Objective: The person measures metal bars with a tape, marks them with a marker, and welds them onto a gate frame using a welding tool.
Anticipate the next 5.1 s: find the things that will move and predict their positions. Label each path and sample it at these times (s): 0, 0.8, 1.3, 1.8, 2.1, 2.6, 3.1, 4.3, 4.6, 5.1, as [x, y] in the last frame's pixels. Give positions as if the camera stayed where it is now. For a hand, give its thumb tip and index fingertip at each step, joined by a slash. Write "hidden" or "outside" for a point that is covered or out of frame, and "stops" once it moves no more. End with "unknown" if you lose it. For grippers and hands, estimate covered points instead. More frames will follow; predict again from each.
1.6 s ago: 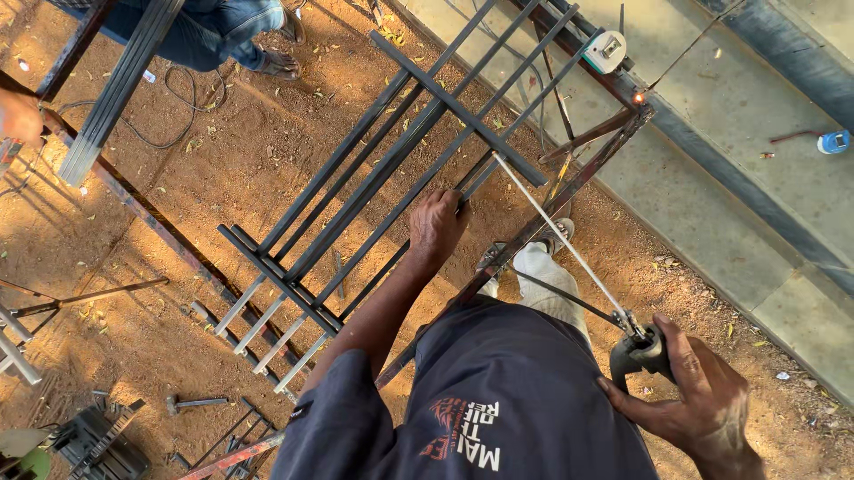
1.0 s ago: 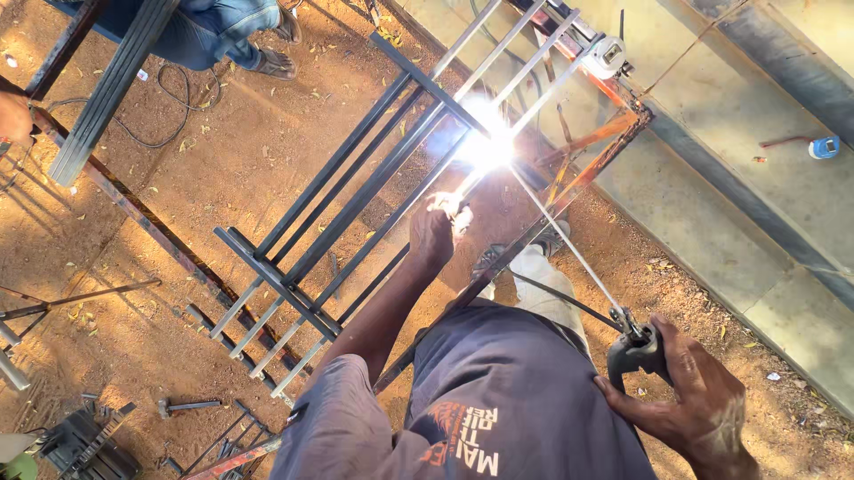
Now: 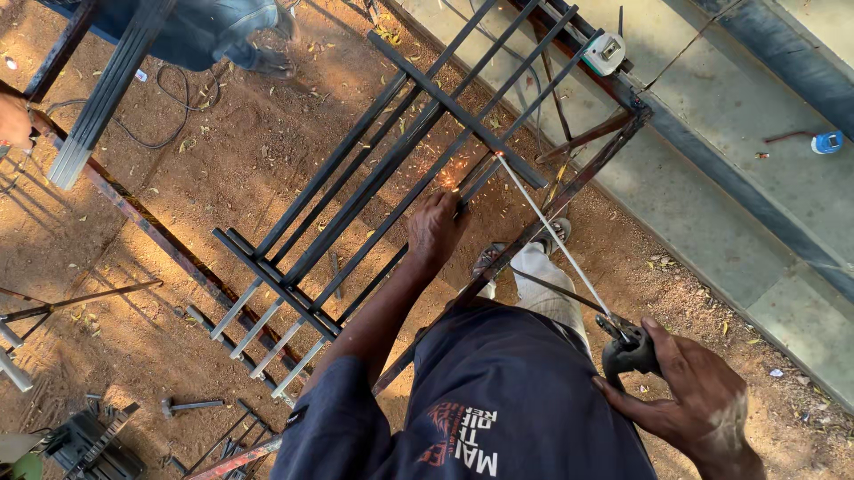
black welding electrode holder with rod: [630, 351] [629, 351] [615, 352] [772, 273] [701, 195] [624, 162] [621, 170] hidden hidden hidden
left hand: [465, 208]/[456, 203] [448, 212]/[459, 207] [446, 214]/[441, 214] [468, 208]/[459, 201] [465, 210]/[457, 201] [454, 211]/[447, 207] [459, 211]/[452, 208] [386, 119]/[362, 105] [385, 117]/[376, 114] [389, 123]/[380, 120]
right hand: [598, 380]/[649, 315] [600, 376]/[647, 314] [588, 370]/[631, 311] [727, 267]/[803, 256] [674, 182]/[739, 174] [595, 141]/[639, 130] [598, 160]/[608, 158] [417, 94]/[426, 80] [418, 95]/[430, 89] [422, 91]/[434, 91]

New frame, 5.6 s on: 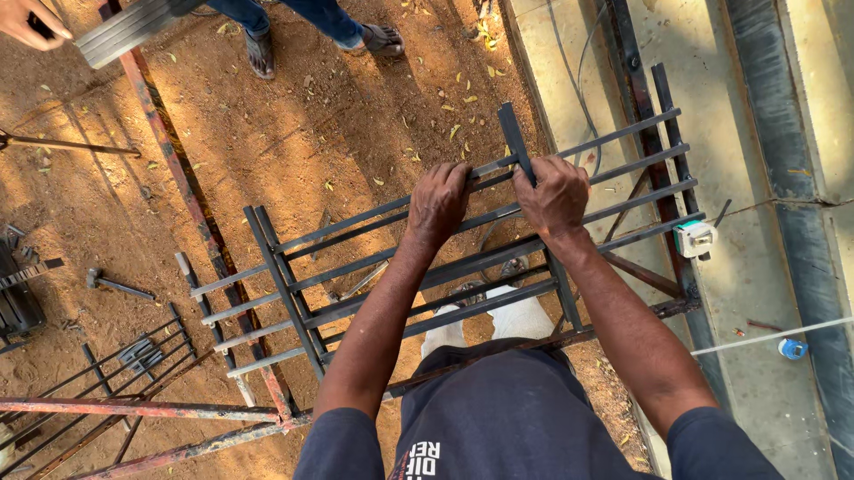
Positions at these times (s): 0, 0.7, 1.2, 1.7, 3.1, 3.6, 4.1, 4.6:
dark metal bar gate frame: [430, 244] [445, 247] [447, 240] [441, 241] [455, 250] [447, 254] [444, 254] [434, 250]
left hand: [471, 179]/[464, 170] [478, 177]/[466, 167] [502, 129]/[491, 120] [505, 130]/[494, 116] [486, 315]/[481, 307] [503, 323]/[497, 315] [503, 330]/[498, 322] [502, 331]/[498, 320]
right hand: [516, 168]/[529, 174] [558, 316]/[578, 299] [558, 313]/[570, 305] [555, 313]/[566, 305] [632, 237]/[695, 211] [628, 236]/[691, 212] [561, 312]/[587, 281] [543, 312]/[553, 301]

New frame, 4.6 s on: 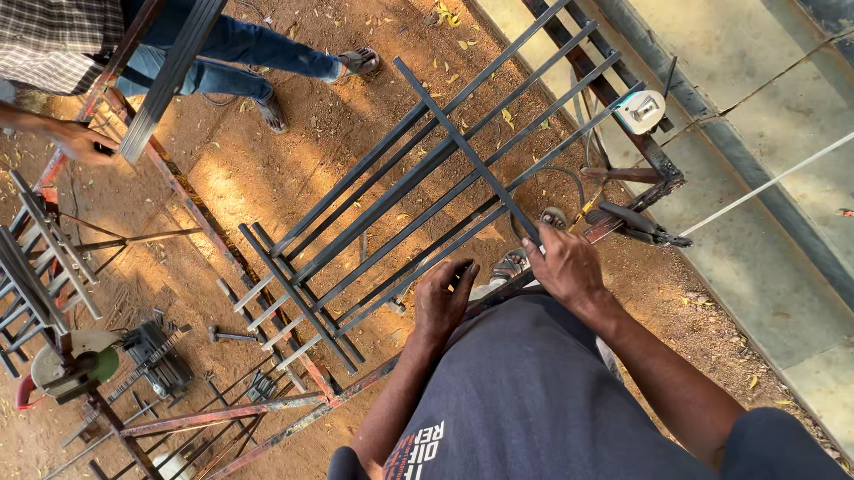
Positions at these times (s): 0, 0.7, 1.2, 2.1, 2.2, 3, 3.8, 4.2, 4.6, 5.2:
white and teal tape measure: [640, 111] [640, 111] [640, 111] [640, 111] [640, 111] [630, 99] [495, 277] [557, 202] [572, 180] [568, 192]
left hand: [476, 269]/[471, 261] [474, 270]/[471, 263] [475, 271]/[470, 263] [474, 272]/[470, 263] [474, 271]/[469, 264] [463, 266]/[457, 257] [484, 278]/[492, 274] [394, 307]/[375, 299] [332, 338]/[333, 343] [336, 353]/[338, 355]
right hand: [527, 244]/[540, 231] [530, 244]/[539, 226] [529, 244]/[539, 227] [527, 251]/[548, 216] [535, 253]/[558, 216] [616, 116]/[651, 61] [506, 287]/[486, 258] [581, 214]/[550, 197] [583, 185]/[569, 174] [572, 202]/[553, 193]

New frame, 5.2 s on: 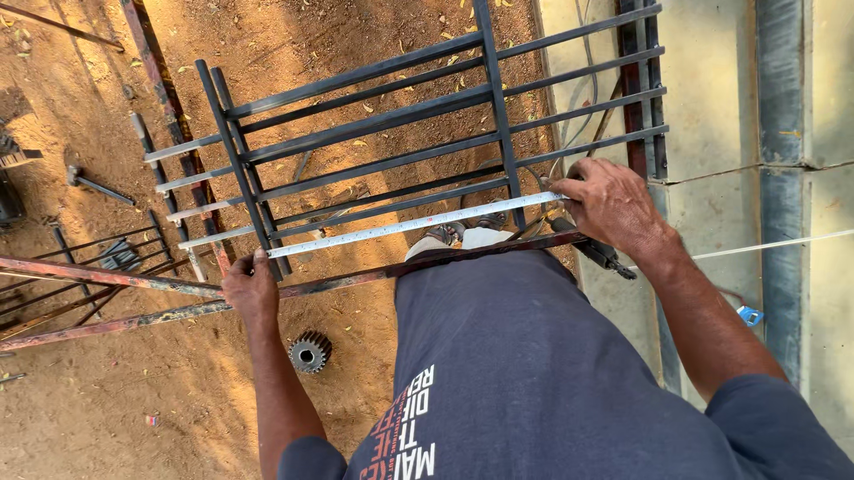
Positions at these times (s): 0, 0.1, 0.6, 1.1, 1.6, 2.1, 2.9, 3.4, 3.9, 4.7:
left hand: [261, 253]/[260, 256] [260, 252]/[259, 255] [501, 239]/[496, 224] [515, 230]/[509, 221] stops

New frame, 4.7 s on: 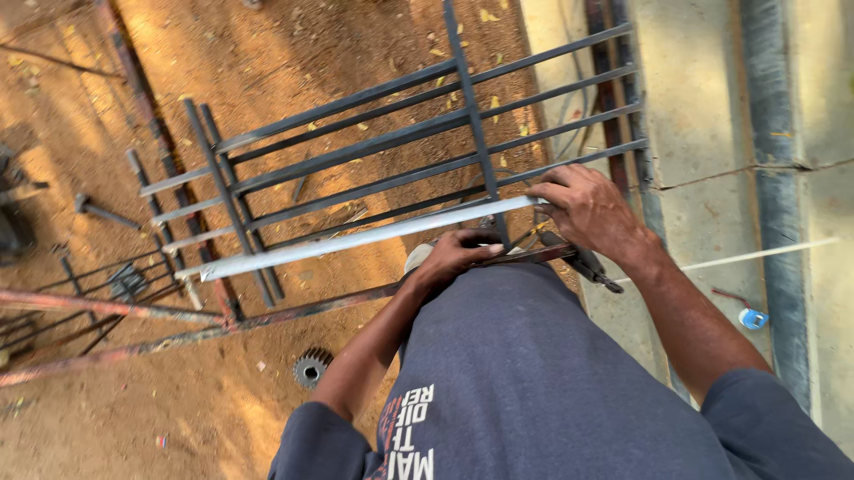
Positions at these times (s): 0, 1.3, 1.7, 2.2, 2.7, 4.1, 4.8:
black welding electrode holder with rod: [587, 265] [587, 265] [587, 265] [601, 273] [618, 459] [560, 423] [562, 427]
white and teal tape measure: [550, 200] [632, 142] [652, 150] stops
dark metal bar gate frame: [378, 169] [378, 169] [378, 169] [390, 160] [401, 171] [397, 162] [398, 161]
left hand: [501, 252]/[495, 240] [467, 251]/[462, 240] [433, 181]/[426, 174] [464, 127]/[450, 112] [489, 143]/[473, 116] [491, 132]/[479, 117] [493, 133]/[480, 113]
right hand: [544, 209]/[532, 194] [656, 116]/[681, 108] [530, 276]/[537, 270] [585, 242]/[594, 234] [580, 391]/[633, 421] [523, 367]/[594, 382] [523, 368]/[594, 378]

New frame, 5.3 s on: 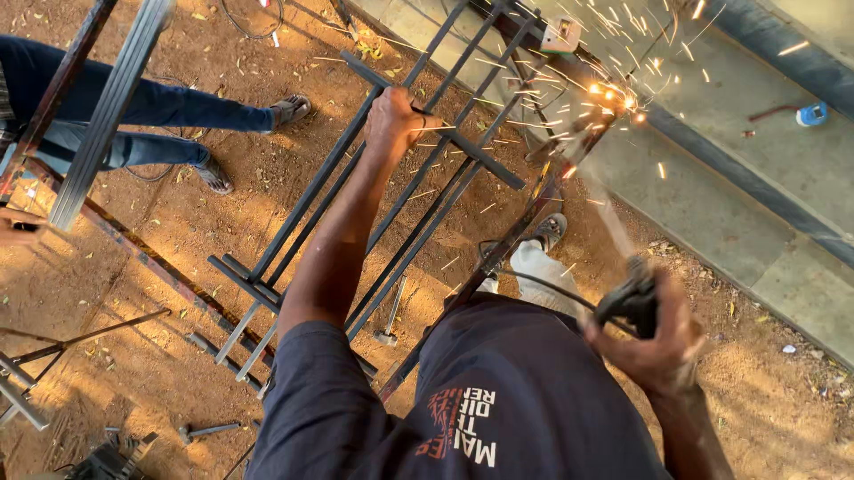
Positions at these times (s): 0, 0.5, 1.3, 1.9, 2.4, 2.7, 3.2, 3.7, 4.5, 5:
black welding electrode holder with rod: [635, 301] [600, 332] [598, 339] [598, 338] [596, 339] [595, 339] [593, 340] [663, 322] [675, 156] [650, 150]
left hand: [437, 127]/[415, 118] [436, 122]/[417, 115] [436, 122]/[415, 111] [437, 122]/[411, 110] [431, 122]/[413, 117] [431, 119]/[406, 111] [432, 124]/[408, 109] [438, 122]/[413, 109] [436, 121]/[387, 102] [425, 138]/[387, 130]
right hand: [583, 314]/[643, 267] [577, 358]/[600, 297] [578, 364]/[602, 302] [574, 368]/[601, 302] [574, 366]/[602, 301] [574, 367]/[602, 303] [572, 365]/[597, 304] [618, 333]/[658, 299] [660, 140]/[714, 126] [638, 142]/[667, 141]

